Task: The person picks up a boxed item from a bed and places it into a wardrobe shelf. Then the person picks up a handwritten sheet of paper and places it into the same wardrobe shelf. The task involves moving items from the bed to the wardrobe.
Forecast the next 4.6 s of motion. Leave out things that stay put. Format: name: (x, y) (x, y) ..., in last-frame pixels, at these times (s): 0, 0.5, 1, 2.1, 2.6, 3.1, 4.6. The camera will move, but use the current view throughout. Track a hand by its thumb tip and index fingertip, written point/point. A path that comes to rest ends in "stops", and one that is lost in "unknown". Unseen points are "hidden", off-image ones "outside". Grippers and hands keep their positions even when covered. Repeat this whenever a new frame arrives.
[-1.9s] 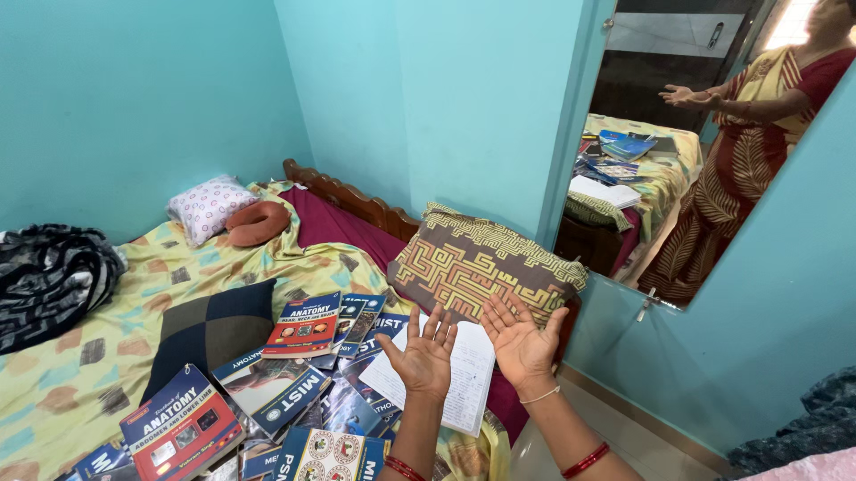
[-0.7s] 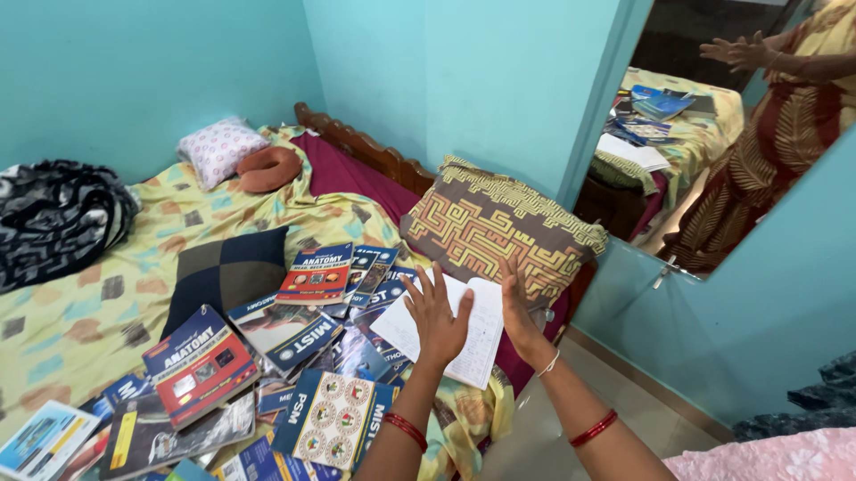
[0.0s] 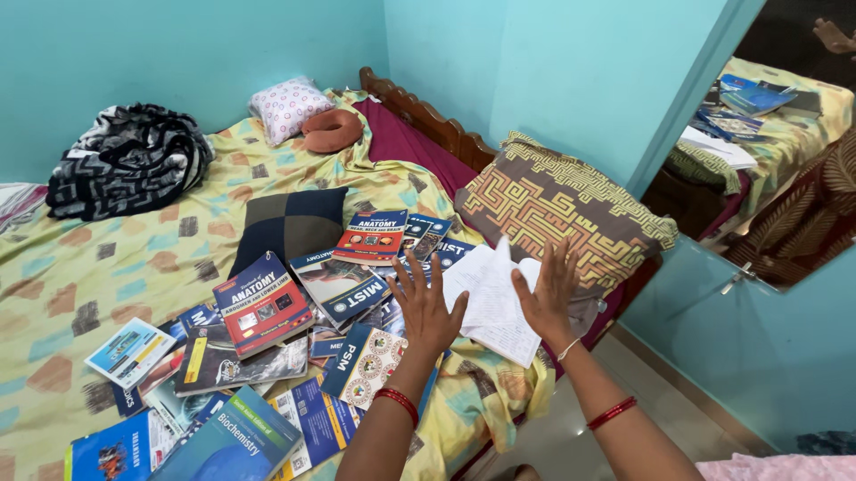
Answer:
left hand: (467, 293)/(432, 254) (443, 304)/(410, 268) (423, 343)/(383, 315) (247, 458)/(269, 426) (202, 406)/(236, 381) (187, 391)/(221, 375) (207, 401)/(225, 406)
right hand: (515, 274)/(550, 240) (550, 269)/(515, 255) (542, 310)/(486, 295) (432, 372)/(378, 375) (365, 342)/(322, 345) (331, 342)/(301, 351) (271, 353)/(267, 368)

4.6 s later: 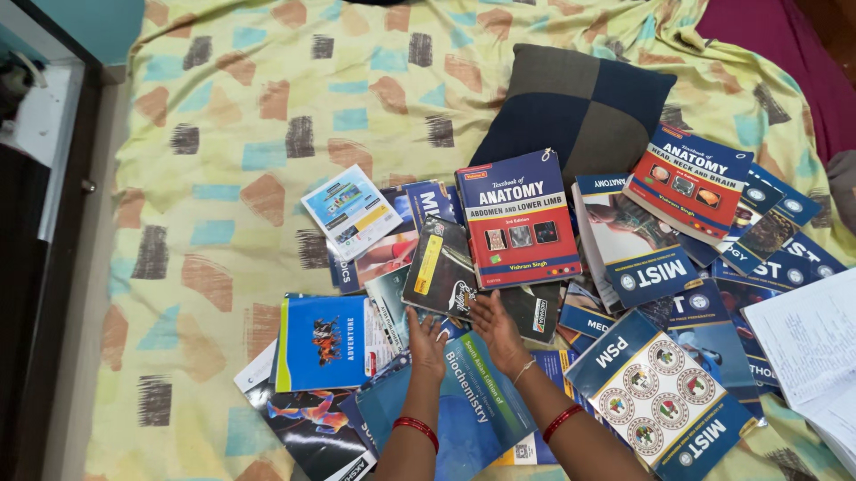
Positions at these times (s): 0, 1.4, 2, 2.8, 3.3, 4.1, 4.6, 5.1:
notebook with black pen cover and yellow watch back: (479, 291) (481, 301) (499, 336) (540, 401) (508, 436) outside outside outside
left hand: (408, 311)/(413, 311) (455, 312)/(456, 309) (487, 384)/(487, 376) (402, 431)/(407, 415) (412, 446)/(423, 440) outside outside outside
right hand: (499, 295)/(476, 298) (514, 322)/(483, 330) (520, 352)/(516, 339) (589, 437)/(587, 403) outside/(565, 473) outside outside outside

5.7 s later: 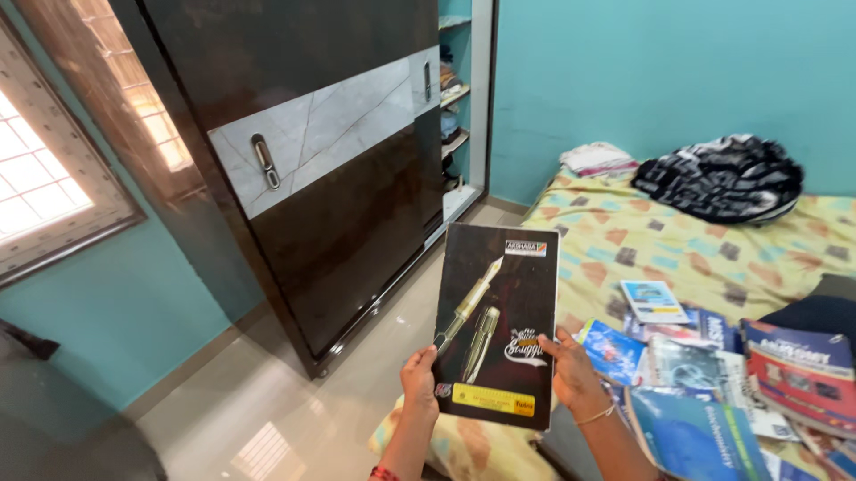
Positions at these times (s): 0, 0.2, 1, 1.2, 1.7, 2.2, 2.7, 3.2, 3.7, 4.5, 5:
notebook with black pen cover and yellow watch back: (496, 323) (476, 306) (461, 244) (462, 238) (456, 227) (433, 228) (432, 219) (441, 191) (450, 175) (462, 156) (470, 151)
left hand: (433, 348)/(437, 348) (418, 332)/(422, 332) (412, 263)/(418, 266) (415, 256)/(420, 259) (413, 242)/(418, 245) (394, 239)/(398, 243) (395, 230)/(399, 233) (409, 203)/(412, 206) (419, 188)/(423, 193) (435, 168)/(438, 171) (444, 161)/(445, 166)
right hand: (540, 337)/(534, 324) (515, 316)/(511, 305) (495, 246)/(492, 239) (492, 237)/(491, 231) (480, 231)/(481, 225) (449, 234)/(454, 227) (447, 226)/(450, 220) (456, 195)/(459, 192) (462, 178)/(467, 173) (472, 158)/(476, 154) (482, 152)/(485, 149)

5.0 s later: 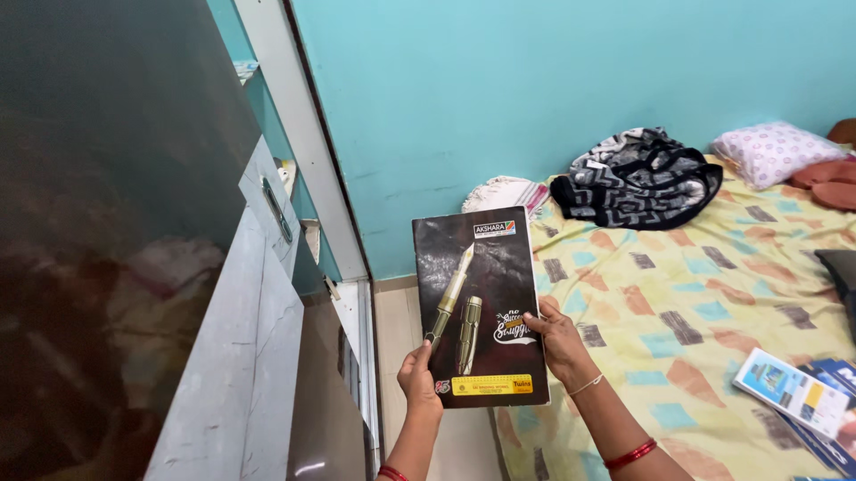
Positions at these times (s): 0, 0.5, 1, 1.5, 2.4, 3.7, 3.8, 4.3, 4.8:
notebook with black pen cover and yellow watch back: (479, 309) (486, 240) (506, 224) (509, 225) (487, 205) (407, 146) (401, 143) (378, 121) (352, 102)
left hand: (426, 342)/(430, 347) (440, 273)/(442, 275) (462, 258)/(464, 260) (466, 259)/(467, 261) (451, 240)/(452, 244) (392, 166)/(388, 160) (386, 162)/(382, 157) (371, 137)/(366, 133) (360, 121)/(355, 117)
right hand: (525, 314)/(518, 301) (526, 240)/(520, 230) (545, 222)/(538, 213) (548, 222)/(542, 214) (522, 201)/(515, 196) (432, 140)/(428, 138) (425, 137)/(421, 133) (400, 115)/(396, 112) (363, 114)/(360, 103)

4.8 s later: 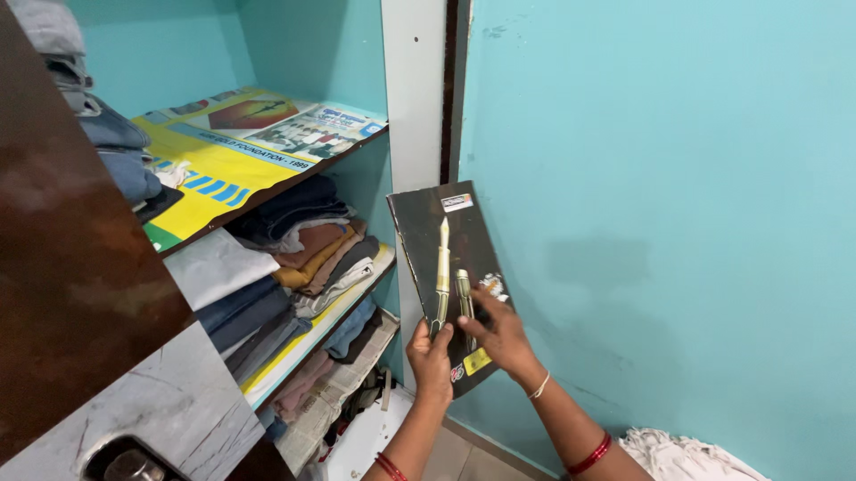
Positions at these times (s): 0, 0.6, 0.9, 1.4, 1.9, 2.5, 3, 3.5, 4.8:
notebook with black pen cover and yellow watch back: (455, 283) (455, 215) (455, 206) (424, 194) (425, 141) (401, 60) (407, 32) (385, 32) (348, 42)
left hand: (450, 325)/(448, 312) (460, 284)/(449, 260) (464, 289)/(454, 254) (464, 276)/(425, 240) (452, 243)/(412, 200) (426, 158)/(391, 129) (441, 108)/(406, 89) (418, 99)/(386, 88) (370, 87)/(362, 88)
right hand: (461, 320)/(470, 289) (451, 263)/(455, 241) (469, 249)/(474, 228) (453, 224)/(454, 203) (444, 179)/(451, 157) (422, 98)/(428, 73) (434, 43)/(435, 14) (410, 48)/(412, 19) (382, 123)/(383, 98)

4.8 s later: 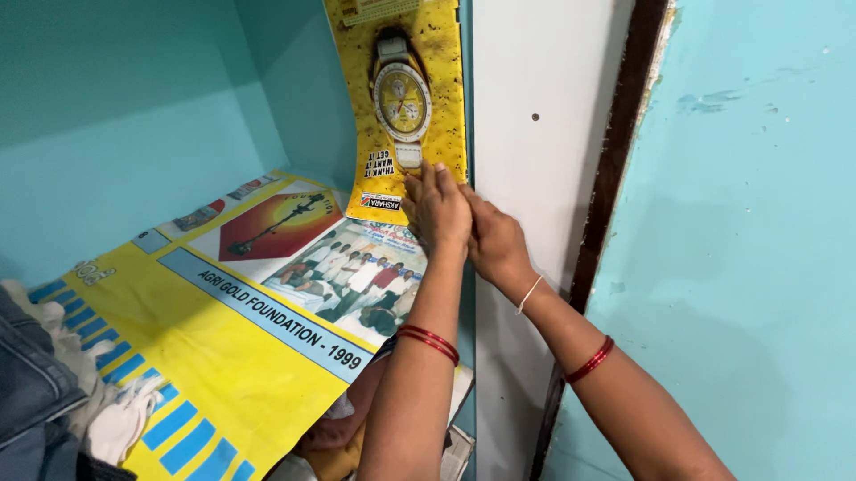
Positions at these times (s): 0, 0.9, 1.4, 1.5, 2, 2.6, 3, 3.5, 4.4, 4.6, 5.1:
notebook with black pen cover and yellow watch back: (405, 102) (412, 99) (414, 95) (409, 97) (416, 98) (419, 103) (412, 100) (421, 109) stops
left hand: (442, 169)/(423, 162) (452, 168)/(439, 151) (446, 161)/(411, 153) (454, 163)/(417, 153) (464, 169)/(438, 159) (424, 166)/(409, 152) (429, 164)/(412, 147) (420, 183)/(422, 161) (400, 222)/(411, 192) (403, 238)/(426, 205) (533, 333)/(627, 314)
right hand: (465, 227)/(464, 187) (450, 235)/(458, 241) (457, 230)/(443, 188) (457, 238)/(443, 196) (457, 239)/(445, 197) (459, 211)/(450, 176) (460, 200)/(450, 165) (466, 211)/(457, 176) (462, 252)/(464, 207) (472, 266)/(475, 217) (674, 403)/(664, 329)

